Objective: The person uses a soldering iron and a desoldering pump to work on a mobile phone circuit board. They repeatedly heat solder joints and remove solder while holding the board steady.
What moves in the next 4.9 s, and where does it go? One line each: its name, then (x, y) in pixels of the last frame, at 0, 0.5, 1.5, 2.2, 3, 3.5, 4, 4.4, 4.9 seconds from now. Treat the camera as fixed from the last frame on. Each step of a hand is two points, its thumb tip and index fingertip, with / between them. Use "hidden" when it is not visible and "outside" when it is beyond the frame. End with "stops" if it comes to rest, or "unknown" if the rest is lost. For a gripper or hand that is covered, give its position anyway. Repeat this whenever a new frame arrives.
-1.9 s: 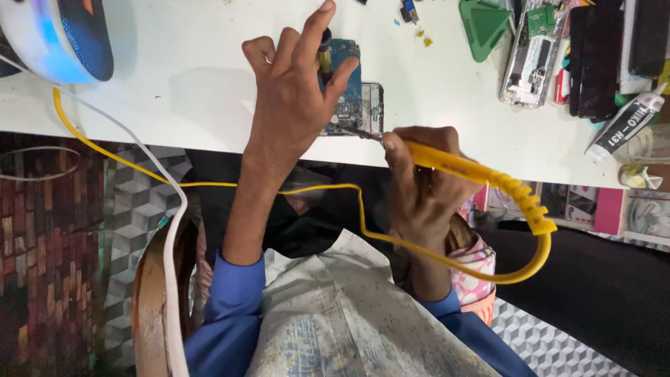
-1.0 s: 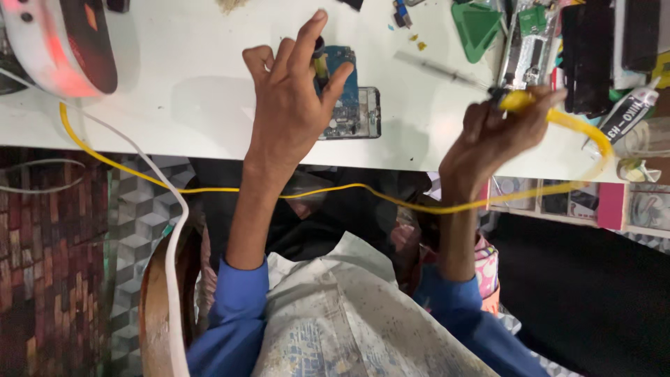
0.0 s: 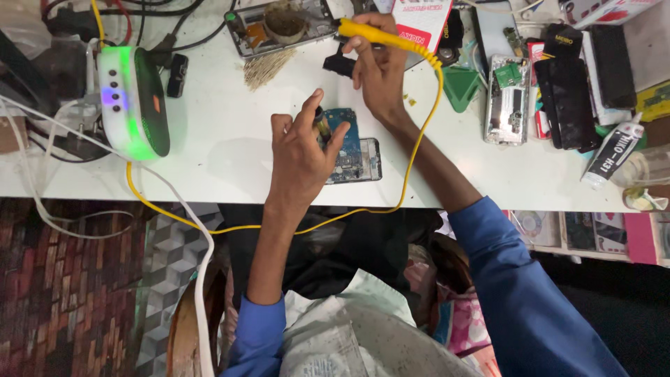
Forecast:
yellow soldering iron: (364, 32) (360, 41) (472, 181) (446, 198) (442, 195) (431, 183) (416, 181) (418, 172) (421, 182)
left hand: (349, 128)/(317, 92) (350, 132)/(321, 97) (352, 132)/(325, 97) (357, 136)/(331, 103) (354, 128)/(328, 90) (353, 129)/(326, 90) (350, 126)/(319, 92) (346, 131)/(313, 108) (348, 128)/(321, 94)
right hand: (358, 38)/(361, 22) (348, 48)/(352, 32) (499, 178)/(478, 176) (465, 191)/(453, 191) (456, 185)/(451, 187) (415, 167)/(414, 172) (384, 165)/(387, 173) (383, 160)/(388, 167) (401, 164)/(401, 171)

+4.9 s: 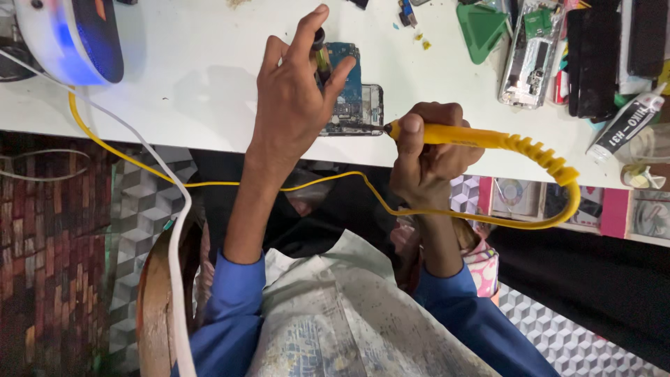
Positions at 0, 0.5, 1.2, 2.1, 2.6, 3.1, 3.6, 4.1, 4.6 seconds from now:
yellow soldering iron: (433, 134) (432, 134) (431, 141) (433, 145) (439, 154) (470, 142) (471, 143) (478, 130) (475, 130)
slim yellow-and-black hand tool with round cap: (322, 59) (327, 59) (336, 58) (334, 43) (342, 57) (324, 58) (314, 51) (308, 59) (326, 63)
left hand: (349, 64)/(321, 12) (356, 69)/(330, 14) (361, 65)/(341, 14) (360, 58)/outside (367, 68)/outside (353, 71)/(326, 7) (342, 71)/(308, 1) (319, 64)/(320, 40) (342, 65)/(335, 55)
right hand: (413, 111)/(411, 120) (404, 118)/(403, 124) (398, 129)/(404, 129) (404, 135)/(407, 126) (406, 136)/(413, 134) (468, 117)/(445, 123) (496, 131)/(474, 131) (513, 126)/(482, 128) (510, 123)/(481, 124)

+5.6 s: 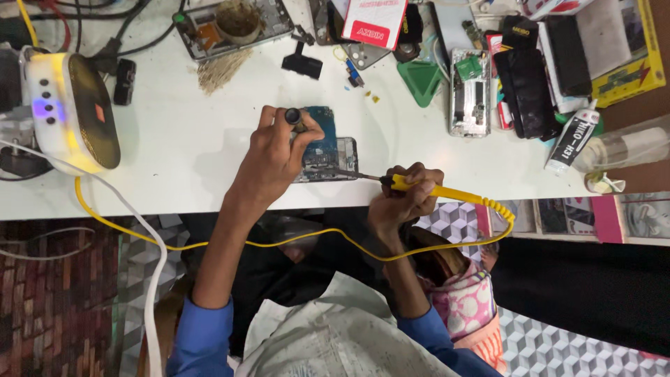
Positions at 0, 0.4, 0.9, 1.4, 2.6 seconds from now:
yellow soldering iron: (415, 185) (412, 193) (415, 195) (400, 184) (425, 195)
left hand: (315, 134)/(303, 127) (308, 129)/(295, 114) (310, 134)/(300, 121) (308, 133)/(295, 122) (307, 135)/(301, 123)
right hand: (431, 182)/(414, 181) (433, 187)/(421, 190) (434, 184)/(423, 191) (391, 165)/(386, 177) (448, 201)/(438, 188)

